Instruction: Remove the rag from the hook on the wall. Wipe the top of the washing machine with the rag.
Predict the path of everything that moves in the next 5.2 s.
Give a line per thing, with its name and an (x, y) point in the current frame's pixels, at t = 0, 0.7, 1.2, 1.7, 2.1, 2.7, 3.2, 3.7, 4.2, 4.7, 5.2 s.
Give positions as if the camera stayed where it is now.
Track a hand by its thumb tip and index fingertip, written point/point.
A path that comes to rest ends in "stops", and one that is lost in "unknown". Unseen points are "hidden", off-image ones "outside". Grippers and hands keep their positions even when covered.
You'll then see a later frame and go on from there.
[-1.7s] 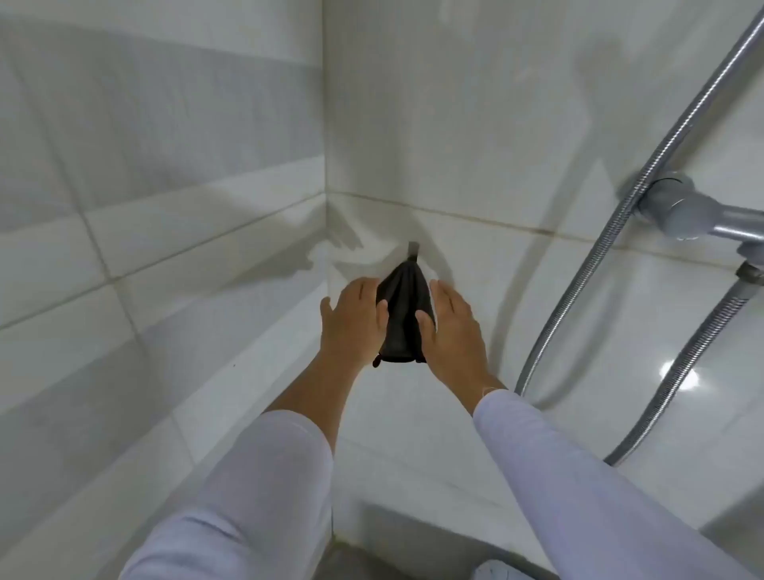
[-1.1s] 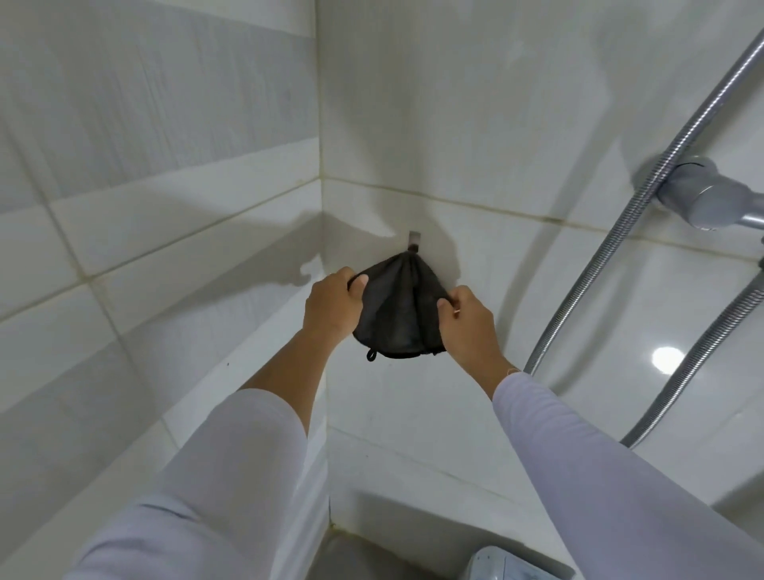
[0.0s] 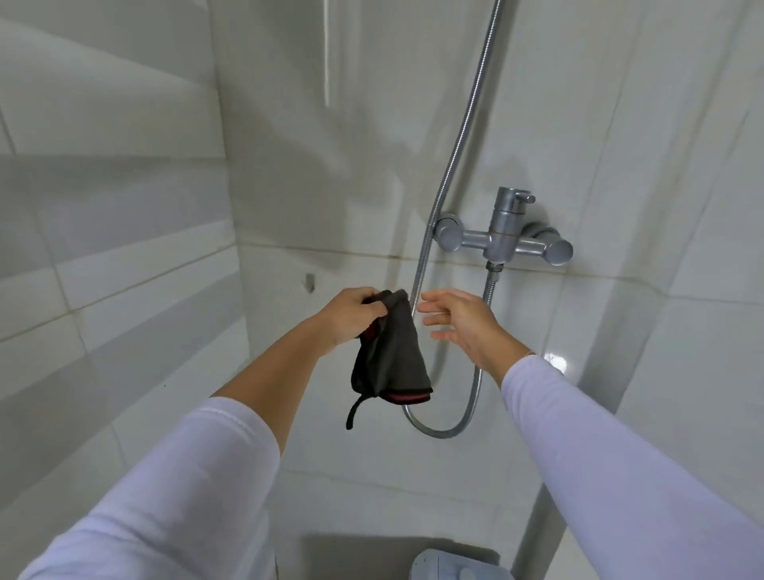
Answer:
dark gray rag with red trim: (390, 349) (527, 401) (545, 463) (527, 569) outside outside outside outside outside outside outside
left hand: (384, 308)/(391, 312) (518, 388)/(504, 360) (501, 437)/(528, 426) (502, 543)/(515, 555) outside outside outside/(471, 564) outside/(466, 574) outside outside/(467, 573) outside/(466, 573)
right hand: (434, 300)/(421, 297) (533, 394)/(527, 385) (575, 462)/(573, 458) (548, 540)/(541, 558) outside outside outside outside outside outside outside/(494, 573)

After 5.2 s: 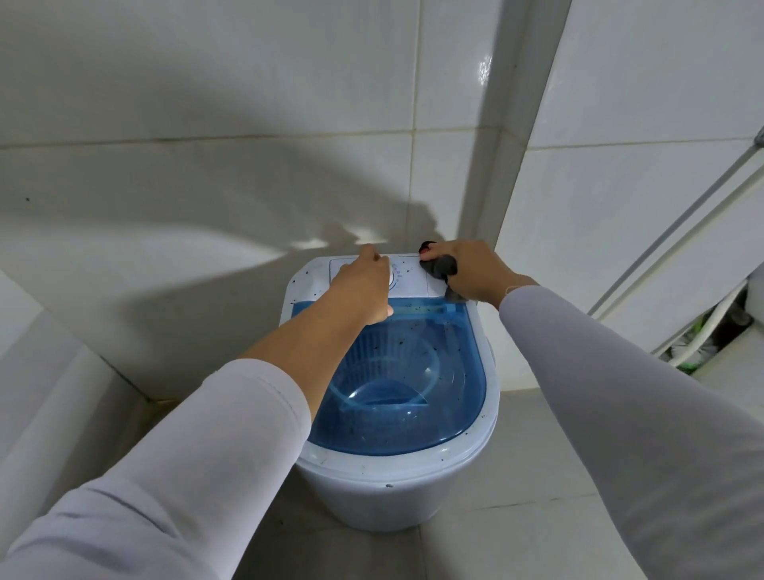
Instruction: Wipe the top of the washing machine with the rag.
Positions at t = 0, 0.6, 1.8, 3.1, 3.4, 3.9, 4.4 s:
dark gray rag with red trim: (441, 265) (468, 285) (500, 324) (508, 415) (536, 430) (492, 431) (425, 473)
left hand: (387, 307)/(379, 269) (387, 308)/(379, 272) (392, 330)/(370, 264) (397, 394)/(368, 299) (379, 406)/(346, 321) (363, 412)/(329, 354) (366, 411)/(336, 347)
right hand: (457, 279)/(423, 257) (474, 311)/(461, 292) (513, 329)/(483, 317) (519, 423)/(494, 398) (561, 431)/(521, 412) (506, 446)/(488, 416) (432, 477)/(420, 456)

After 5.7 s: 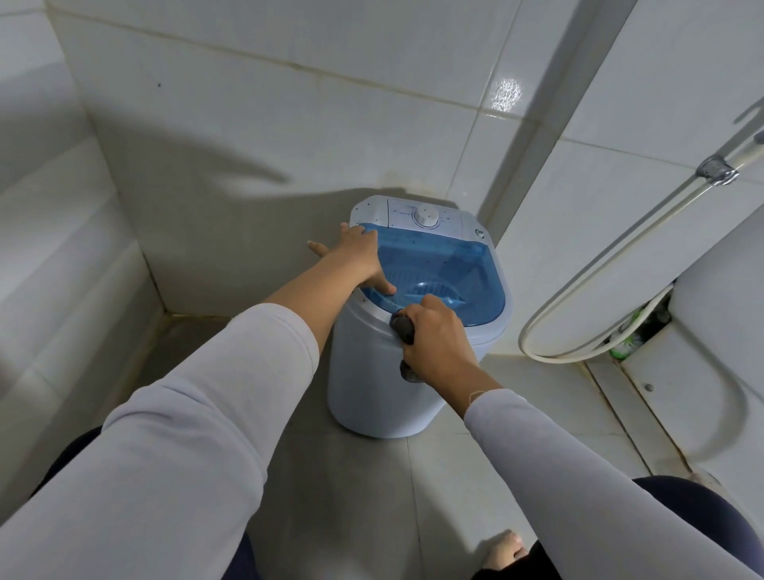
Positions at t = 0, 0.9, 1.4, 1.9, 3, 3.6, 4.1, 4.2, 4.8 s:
dark gray rag with red trim: (405, 332) (482, 252) (422, 217) (380, 281) (363, 245) (368, 247) (364, 239) (363, 236) (375, 210)
left hand: (396, 292)/(370, 233) (388, 283)/(322, 247) (397, 306)/(316, 278) (397, 311)/(315, 285) (399, 310)/(317, 281) (371, 286)/(303, 252) (369, 287)/(308, 249) (369, 288)/(309, 249) (366, 256)/(307, 223)
right hand: (402, 335)/(399, 317) (469, 250)/(467, 238) (425, 210)/(431, 197) (392, 271)/(359, 286) (384, 238)/(348, 249) (357, 257)/(339, 253) (364, 237)/(341, 244) (367, 231)/(343, 238) (368, 210)/(350, 207)

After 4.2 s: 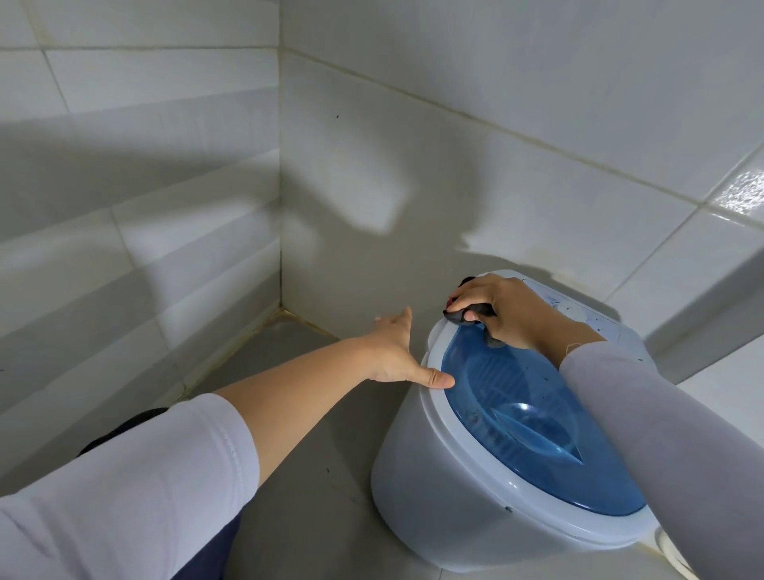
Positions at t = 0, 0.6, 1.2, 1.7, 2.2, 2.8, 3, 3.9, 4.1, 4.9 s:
dark gray rag with red trim: (473, 313) (498, 290) (487, 290) (506, 274) (554, 281) (532, 305) (541, 321) (572, 296) (586, 302) (597, 337)
left hand: (452, 381)/(406, 305) (464, 339)/(417, 277) (469, 334)/(439, 269) (468, 337)/(438, 268) (468, 339)/(439, 269) (467, 336)/(438, 267) (465, 335)/(435, 266) stops
right hand: (479, 310)/(447, 308) (489, 287)/(469, 276) (495, 292)/(467, 282) (522, 277)/(497, 261) (547, 275)/(549, 264) (532, 299)/(513, 288) (542, 317)/(514, 309) (577, 294)/(545, 287) (587, 301)/(562, 292) (591, 349)/(586, 319)

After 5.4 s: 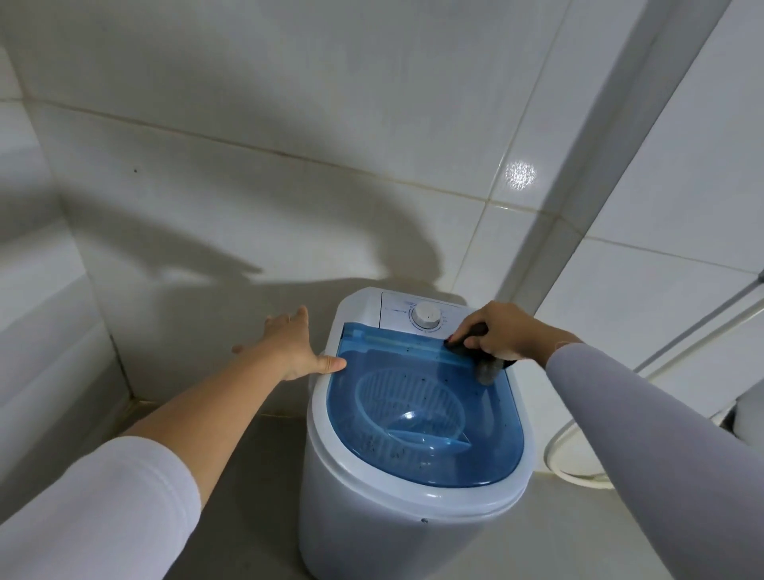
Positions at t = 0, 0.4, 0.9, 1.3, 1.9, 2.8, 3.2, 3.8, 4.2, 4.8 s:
dark gray rag with red trim: (477, 348) (446, 299) (437, 321) (468, 303) (388, 299) (365, 325) (349, 304) (332, 330) (340, 334) (417, 337)
left hand: (343, 364)/(296, 302) (342, 363)/(299, 299) (343, 363)/(299, 302) (344, 360)/(299, 300) (347, 409)/(299, 326) (347, 407)/(303, 330) (347, 407)/(303, 330) (348, 407)/(300, 331) (346, 406)/(294, 330) (343, 406)/(290, 331)
right hand: (471, 338)/(452, 337) (441, 284)/(427, 279) (440, 311)/(419, 308) (458, 285)/(447, 280) (386, 299)/(373, 281) (348, 315)/(350, 288) (357, 269)/(359, 279) (333, 330)/(323, 308) (359, 330)/(337, 311) (433, 341)/(411, 324)

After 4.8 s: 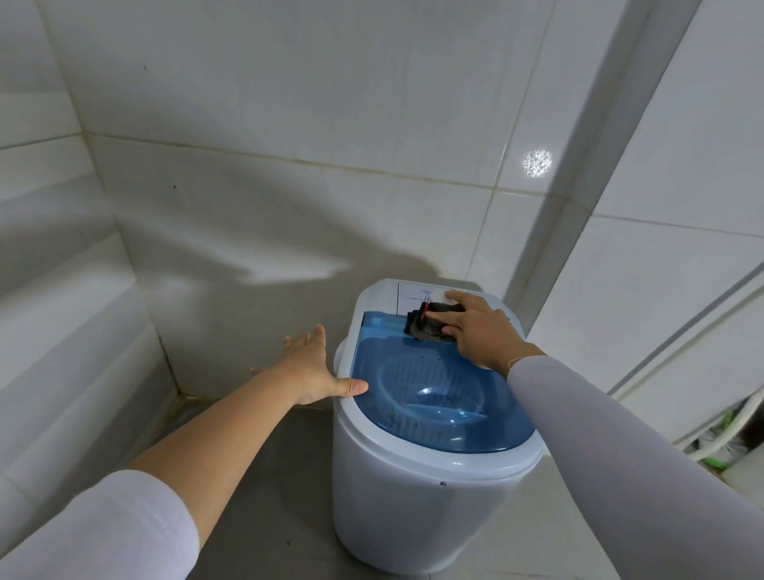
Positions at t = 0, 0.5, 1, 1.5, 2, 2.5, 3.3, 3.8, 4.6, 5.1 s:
dark gray rag with red trim: (432, 322) (486, 332) (527, 333) (356, 312) (353, 334) (389, 333) (464, 345) (528, 363) (347, 342) (370, 350)
left hand: (365, 386)/(314, 322) (363, 384)/(316, 322) (362, 385)/(315, 319) (364, 383)/(311, 325) (367, 384)/(309, 328) (366, 383)/(308, 326) (364, 384)/(307, 325) (363, 382)/(307, 325) (365, 404)/(304, 338) (366, 404)/(304, 340)
right hand: (447, 325)/(426, 310) (506, 335)/(483, 324) (553, 331)/(531, 318) (381, 304)/(351, 291) (349, 337)/(344, 324) (395, 339)/(382, 326) (475, 351)/(459, 335) (539, 369)/(525, 353) (359, 341)/(340, 325) (384, 350)/(366, 340)

